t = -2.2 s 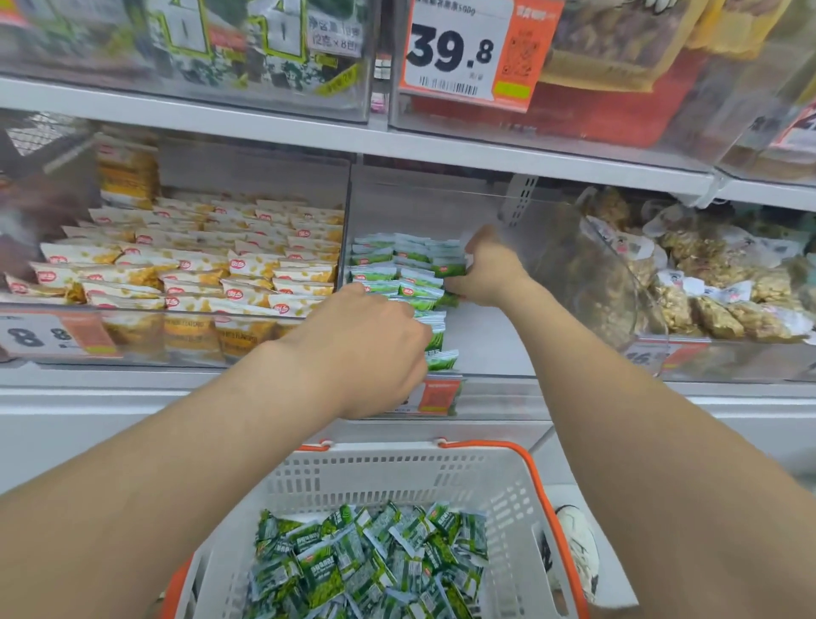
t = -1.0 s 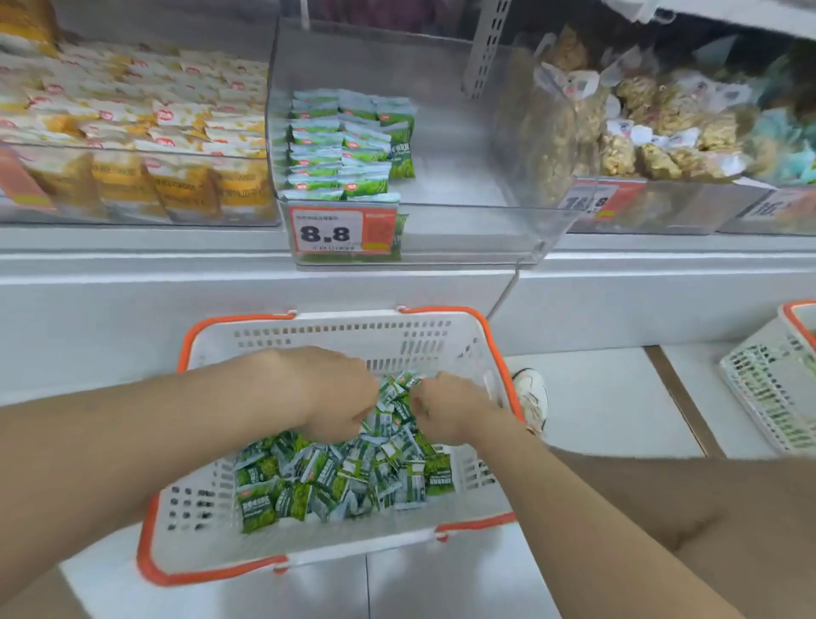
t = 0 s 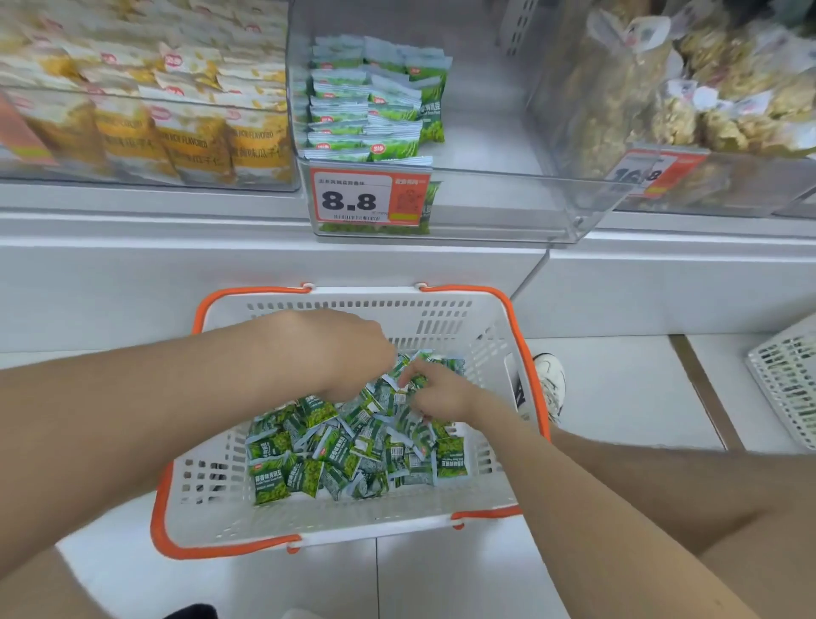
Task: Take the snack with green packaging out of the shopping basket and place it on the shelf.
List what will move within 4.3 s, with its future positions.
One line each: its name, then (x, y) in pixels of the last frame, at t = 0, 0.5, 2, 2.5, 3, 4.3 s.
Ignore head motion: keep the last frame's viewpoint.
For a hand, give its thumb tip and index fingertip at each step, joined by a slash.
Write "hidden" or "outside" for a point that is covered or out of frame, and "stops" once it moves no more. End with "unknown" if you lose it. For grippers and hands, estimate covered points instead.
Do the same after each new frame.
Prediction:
green snack packet: (413, 400) (409, 272) (433, 105) (436, 101) (433, 108) (433, 114)
left hand: (355, 368)/(356, 371) (420, 283)/(382, 274) (403, 112)/(345, 144) (404, 110)/(343, 144) (404, 117)/(342, 150) (375, 384)/(365, 394)
right hand: (419, 405)/(403, 392) (414, 275)/(389, 277) (426, 131)/(421, 81) (425, 122)/(460, 87) (439, 126)/(468, 68) (463, 461)/(439, 419)

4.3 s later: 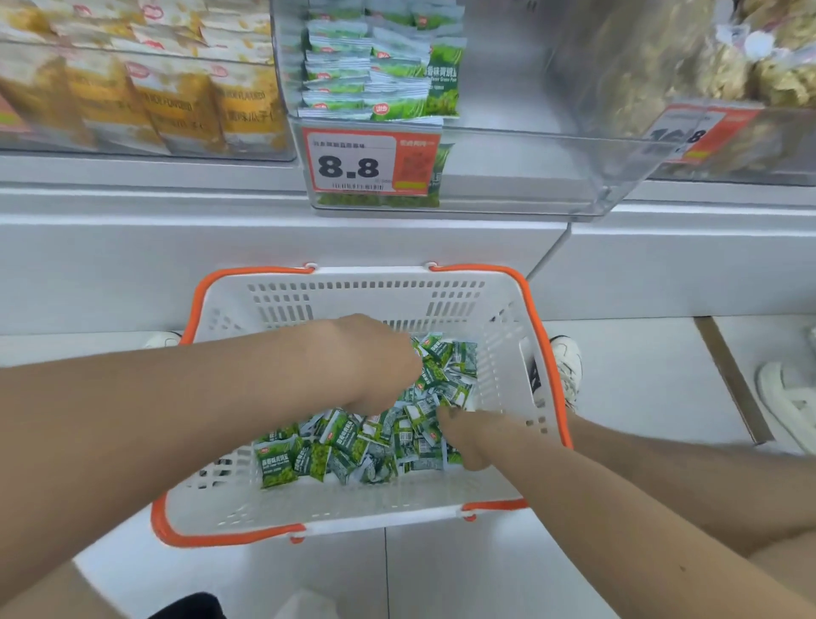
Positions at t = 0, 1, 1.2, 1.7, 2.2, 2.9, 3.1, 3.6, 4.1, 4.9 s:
green snack packet: hidden (379, 275) (393, 250) outside (448, 81) stops
green snack packet: hidden hidden hidden hidden hidden hidden hidden hidden (393, 411) (422, 159)
left hand: (381, 370)/(369, 381) (340, 259)/(315, 276) (357, 215)/(346, 239) (391, 1)/(368, 55) (434, 102)/(387, 113) (442, 197)/(384, 206) (391, 340)/(360, 340) (335, 386)/(322, 394) (354, 355)/(332, 354) (408, 188)/(395, 194)
right hand: (474, 449)/(449, 406) (400, 283)/(397, 257) (390, 250)/(402, 234) outside (446, 84)/(472, 62) (504, 67)/(471, 81) (446, 273)/(436, 283) (446, 430)/(420, 415) (391, 423)/(406, 401) (427, 171)/(436, 129)

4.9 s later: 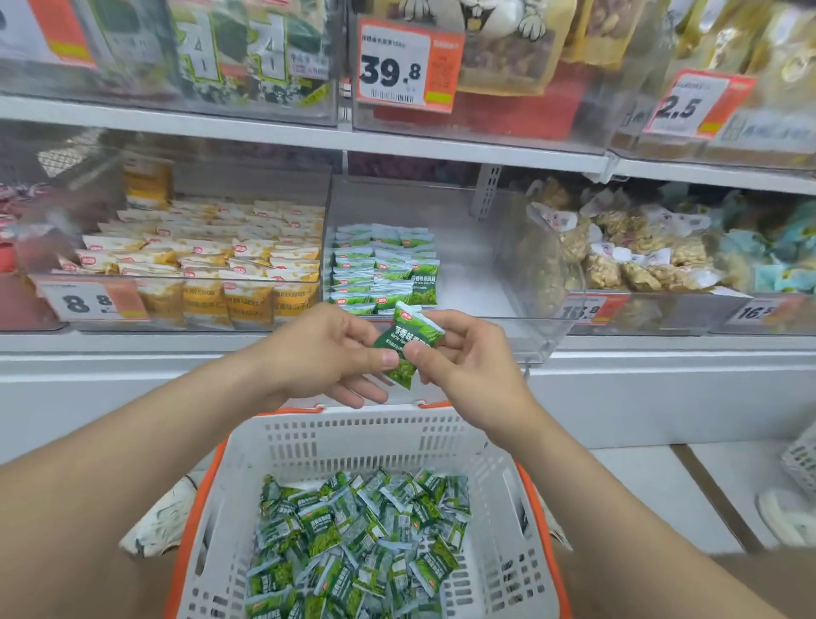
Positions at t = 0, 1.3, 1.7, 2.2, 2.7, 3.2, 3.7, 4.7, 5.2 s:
green snack packet: (407, 342) (425, 286) (428, 289) (428, 289) (428, 289) (428, 289) (428, 289) hidden hidden
green snack packet: hidden hidden hidden hidden hidden (415, 488) (432, 384) (435, 298) (427, 298)
left hand: (399, 359)/(390, 361) (395, 319)/(399, 301) (412, 440)/(395, 435) (375, 578)/(360, 586) outside (419, 474)/(427, 481) (417, 352)/(405, 397) (418, 324)/(406, 317) (414, 326)/(408, 313)
right hand: (410, 348)/(415, 322) (435, 290)/(449, 294) (439, 350)/(436, 353) (468, 582)/(471, 589) (449, 564)/(445, 565) (458, 503)/(417, 443) (422, 379)/(425, 378) (428, 298)/(445, 279) (422, 298)/(455, 288)

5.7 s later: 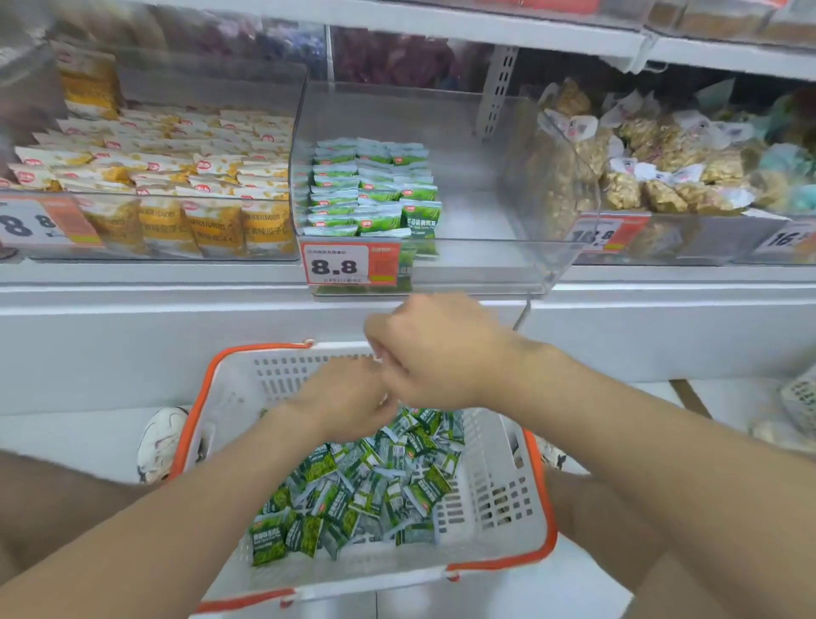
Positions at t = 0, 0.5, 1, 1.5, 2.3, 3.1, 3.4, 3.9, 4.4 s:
green snack packet: hidden hidden hidden (423, 373) (457, 198) (420, 229) stops
left hand: (393, 394)/(381, 398) (320, 518)/(361, 492) (315, 493)/(327, 485) (425, 404)/(428, 392) (392, 253)/(398, 234) (393, 260)/(381, 244) (389, 254)/(389, 244) (372, 459)/(358, 462) (318, 531)/(340, 513)
right hand: (390, 360)/(392, 350) (429, 476)/(426, 479) (425, 454)/(421, 460) (420, 397)/(419, 345) (443, 201)/(454, 170) (410, 238)/(448, 210) (447, 187)/(447, 202) (427, 475)/(422, 476) (427, 483)/(422, 492)

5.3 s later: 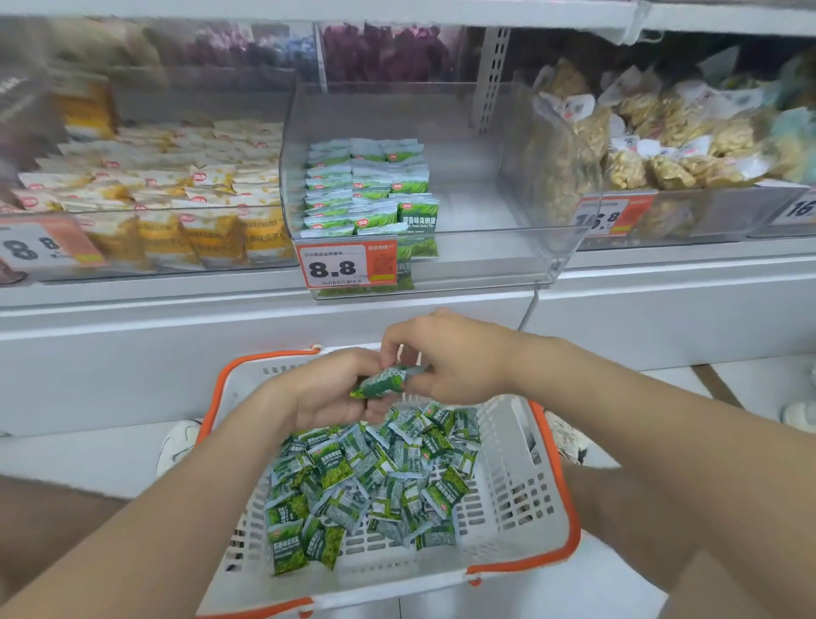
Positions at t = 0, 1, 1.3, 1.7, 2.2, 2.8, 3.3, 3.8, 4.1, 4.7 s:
green snack packet: (384, 382) (445, 169) (429, 225) (421, 232) (424, 231) (424, 231) (424, 231) (424, 231) (424, 231) hidden
green snack packet: hidden hidden hidden hidden hidden hidden (357, 511) (401, 364) (419, 339) (441, 213)
left hand: (390, 380)/(407, 379) (395, 240)/(391, 252) (379, 270)/(386, 229) (361, 277)/(384, 230) (364, 347)/(369, 331) (308, 535)/(349, 518) (344, 510)/(342, 505) (391, 372)/(385, 361) (426, 374)/(432, 341) (400, 266)/(386, 277)
right hand: (408, 380)/(389, 365) (445, 152)/(443, 148) (421, 222)/(425, 197) (414, 233)/(447, 201) (359, 293)/(385, 289) (376, 460)/(373, 466) (384, 450)/(381, 455) (404, 369)/(431, 361) (428, 316)/(396, 304) (441, 211)/(441, 197)

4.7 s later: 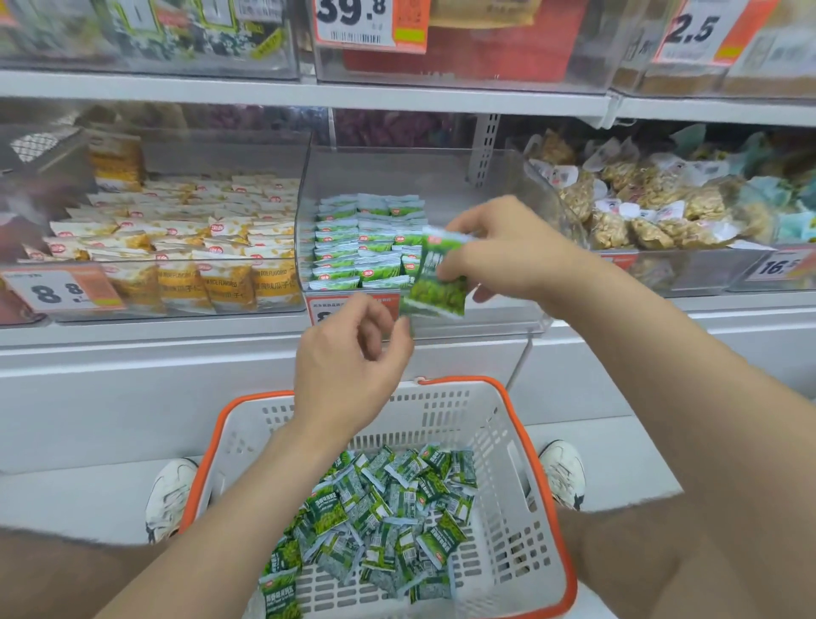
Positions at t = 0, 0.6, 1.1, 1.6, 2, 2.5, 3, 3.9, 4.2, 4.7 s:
green snack packet: (440, 273) (427, 294) (423, 304) (423, 304) (423, 304) (423, 304) (423, 304) hidden hidden hidden
green snack packet: hidden hidden hidden hidden hidden (324, 513) (402, 400) (410, 297) (449, 250) (433, 301)
left hand: (402, 320)/(389, 331) (370, 331)/(384, 284) (366, 324)/(381, 283) (340, 475)/(332, 485) (275, 551)/(295, 538) (309, 510)/(311, 514) (384, 413)/(358, 417) (378, 306)/(377, 315) (381, 319)/(393, 299) (388, 318)/(394, 290)
right hand: (440, 272)/(440, 259) (427, 301)/(438, 275) (456, 262)/(461, 262) (414, 475)/(413, 475) (370, 487)/(363, 496) (375, 467)/(367, 472) (396, 423)/(421, 386) (418, 289)/(424, 287) (453, 242)/(446, 226) (430, 293)/(427, 270)

